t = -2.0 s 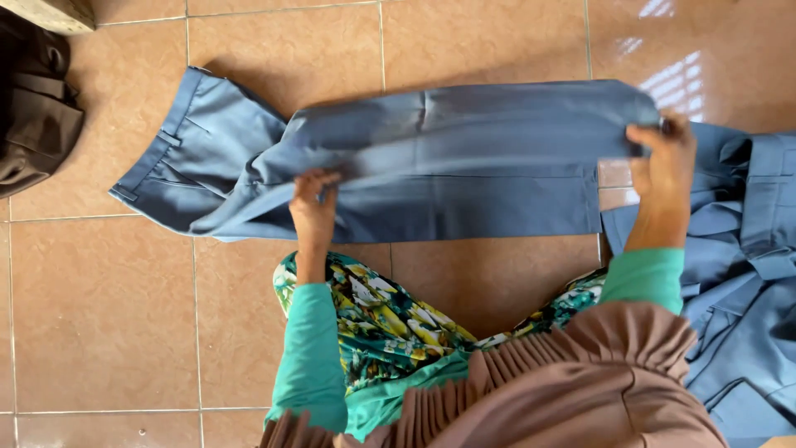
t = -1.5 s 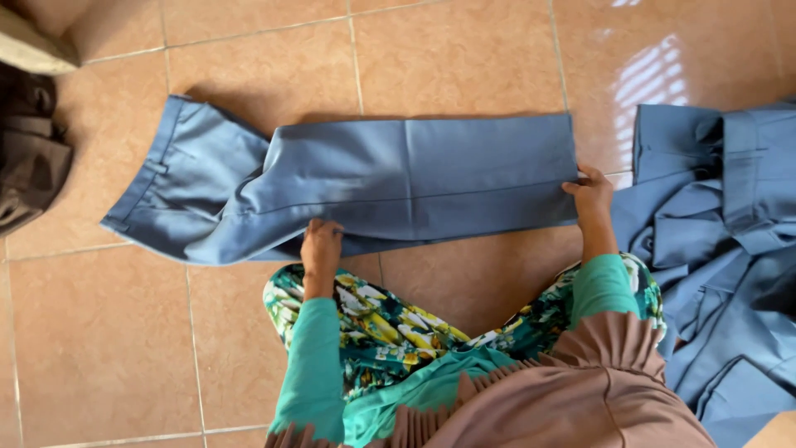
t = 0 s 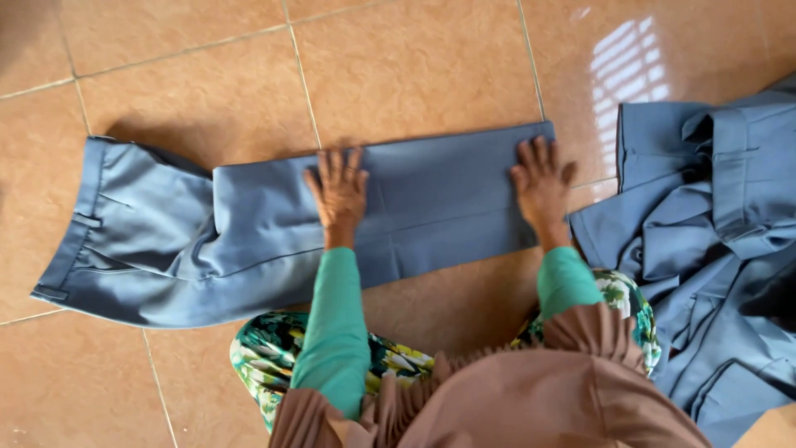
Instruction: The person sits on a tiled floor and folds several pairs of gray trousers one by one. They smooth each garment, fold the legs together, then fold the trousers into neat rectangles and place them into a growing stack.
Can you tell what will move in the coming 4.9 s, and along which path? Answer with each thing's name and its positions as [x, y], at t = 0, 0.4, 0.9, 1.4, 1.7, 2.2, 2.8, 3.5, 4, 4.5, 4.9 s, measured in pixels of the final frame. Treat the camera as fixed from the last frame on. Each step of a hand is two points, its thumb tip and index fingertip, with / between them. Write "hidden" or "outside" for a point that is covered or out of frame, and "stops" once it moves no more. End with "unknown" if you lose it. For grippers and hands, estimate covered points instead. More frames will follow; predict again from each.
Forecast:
gray-blue trousers: [298, 224] [308, 222] [304, 221] [377, 218] [413, 217] [329, 208] [328, 215] [330, 219] [340, 209] [415, 216] [421, 211]
left hand: [364, 174]/[358, 147] [435, 201]/[427, 174] [390, 232]/[371, 212] [467, 221]/[457, 202] [523, 235]/[521, 214] [373, 215]/[366, 219] [404, 203]/[395, 181] [380, 226]/[366, 205] [387, 259]/[367, 238] [456, 285]/[438, 236] [406, 219]/[419, 213]
right hand: [514, 167]/[522, 142] [453, 199]/[455, 173] [525, 194]/[561, 180] [650, 212]/[658, 174] [621, 199]/[638, 148] [421, 213]/[441, 182] [456, 196]/[462, 170] [503, 215]/[520, 190] [509, 222]/[529, 200] [584, 222]/[595, 195] [413, 236]/[428, 187]

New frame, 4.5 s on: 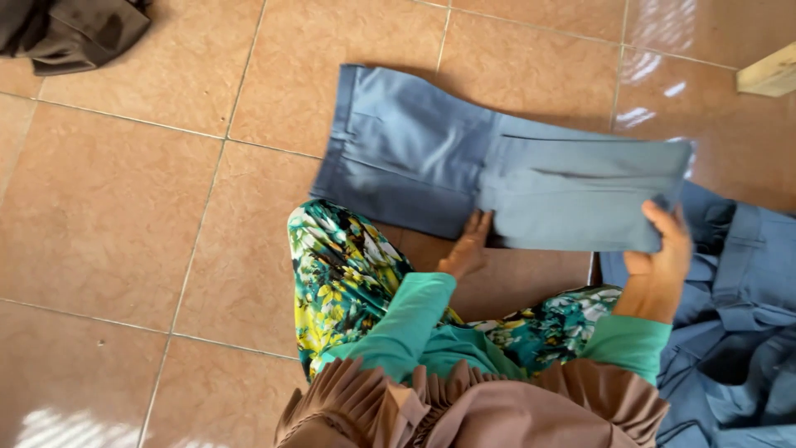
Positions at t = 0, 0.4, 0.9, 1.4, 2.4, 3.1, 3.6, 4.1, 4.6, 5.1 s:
gray-blue trousers: [491, 174] [498, 173] [478, 171] [472, 178] [478, 171] [464, 196] [468, 169] [470, 166] [477, 171] [478, 169]
left hand: [483, 260]/[489, 211] [469, 187]/[478, 191] [412, 190]/[404, 188] [471, 195]/[471, 166] [416, 166]/[402, 139] [432, 198]/[393, 199] [501, 94]/[477, 95] [486, 235]/[485, 213] [487, 187]/[491, 160] [425, 157]/[437, 155]
right hand: [646, 204]/[660, 189] [505, 168]/[531, 138] [524, 215]/[542, 199] [480, 196]/[494, 175] [512, 184]/[529, 161] [462, 278]/[489, 225] [483, 224]/[503, 208] [505, 235]/[518, 218] [509, 173]/[528, 155] [515, 173]/[527, 156]

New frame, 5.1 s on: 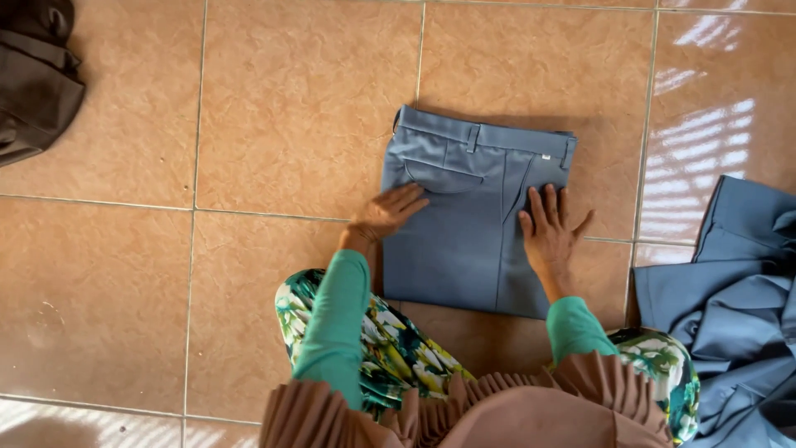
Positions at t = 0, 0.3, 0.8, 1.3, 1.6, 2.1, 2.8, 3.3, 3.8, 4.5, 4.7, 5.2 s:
gray-blue trousers: [475, 212] [470, 215] [480, 214] [488, 209] [494, 208] [379, 176] [233, 278] [229, 280] [205, 295] [194, 298] stops
left hand: [413, 206]/[426, 200] [482, 164]/[490, 137] [408, 170]/[388, 148] [425, 212]/[400, 212] [429, 212]/[413, 207] [298, 169]/[286, 161] [151, 303]/[134, 305] [154, 298]/[138, 303] [156, 296]/[103, 303] [246, 255]/[212, 251] [316, 203]/[286, 189] [483, 199]/[464, 172]
right hand: [521, 210]/[533, 188] [494, 164]/[506, 137] [533, 160]/[534, 143] [525, 216]/[544, 210] [528, 227]/[548, 213] [411, 200]/[425, 176] [271, 294]/[301, 262] [249, 312]/[276, 291] [238, 277]/[238, 237] [256, 254]/[254, 219] [344, 215]/[359, 180] [535, 214]/[565, 194]

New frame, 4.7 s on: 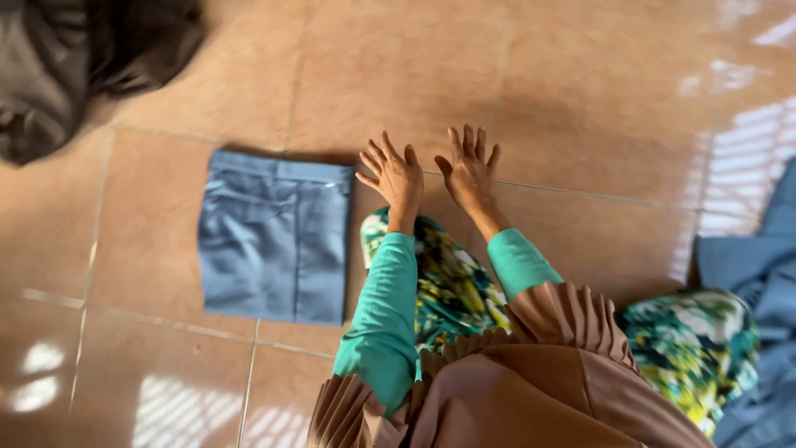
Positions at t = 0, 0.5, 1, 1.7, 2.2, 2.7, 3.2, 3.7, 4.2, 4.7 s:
gray-blue trousers: hidden hidden outside outside outside outside outside outside outside [786, 230]
left hand: [408, 148]/[382, 134] [562, 156]/[546, 130] outside outside outside [794, 313]/[775, 286] [747, 287]/[741, 279] [668, 132]/[666, 125] [657, 157]/[653, 129] [569, 111]/[551, 137]
right hand: [435, 160]/[451, 129] [617, 169]/[646, 153] outside outside outside outside outside [795, 240]/[790, 252] outside [615, 186]/[641, 153]

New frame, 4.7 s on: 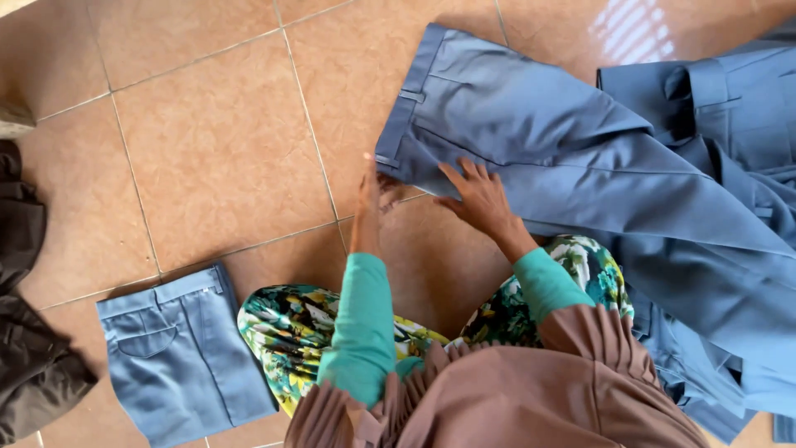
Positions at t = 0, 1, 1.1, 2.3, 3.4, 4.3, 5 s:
gray-blue trousers: [597, 180] [411, 190] [410, 180] [335, 184] [344, 172] [347, 185] [350, 186]
left hand: [368, 150]/[383, 169] [222, 239]/[224, 254] [230, 230]/[248, 239] [278, 241]/[251, 251] [328, 203]/[324, 188] [319, 231]/[324, 222] [361, 197]/[368, 186]
right hand: [440, 200]/[442, 164] [379, 238]/[373, 234] [378, 227]/[374, 224] [489, 204]/[519, 184] [526, 141]/[536, 132] [528, 216]/[546, 195] [504, 181]/[513, 159]

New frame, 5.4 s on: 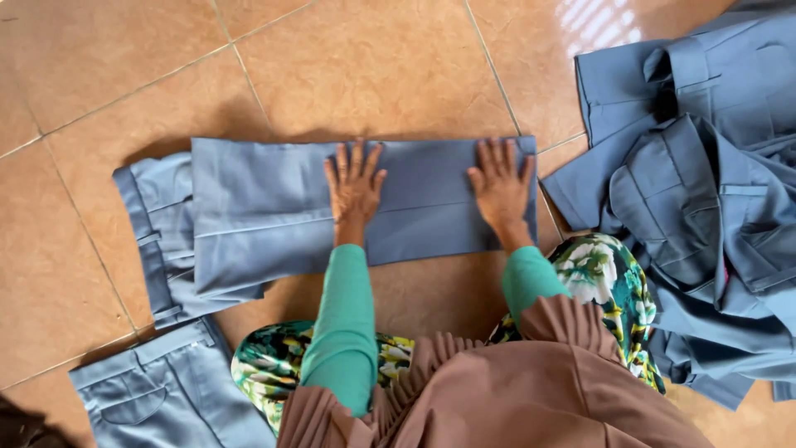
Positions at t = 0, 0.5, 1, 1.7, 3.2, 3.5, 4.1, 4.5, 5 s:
gray-blue trousers: [323, 209] [327, 204] [331, 203] [410, 203] [340, 208] [345, 204] [345, 201] [421, 224] [378, 221]
left hand: [382, 171]/[378, 146] [426, 191]/[415, 165] [377, 213]/[363, 196] [507, 184]/[508, 169] [376, 173]/[349, 153] [407, 203]/[390, 180] [431, 269]/[378, 235] [493, 260]/[472, 237] [491, 263]/[489, 258]
right hand: [470, 167]/[480, 141] [451, 191]/[461, 164] [517, 198]/[556, 173] [594, 176]/[600, 137] [478, 151]/[498, 121] [473, 188]/[483, 159] [519, 195]/[519, 173] [472, 235]/[481, 196] [427, 253]/[432, 220]

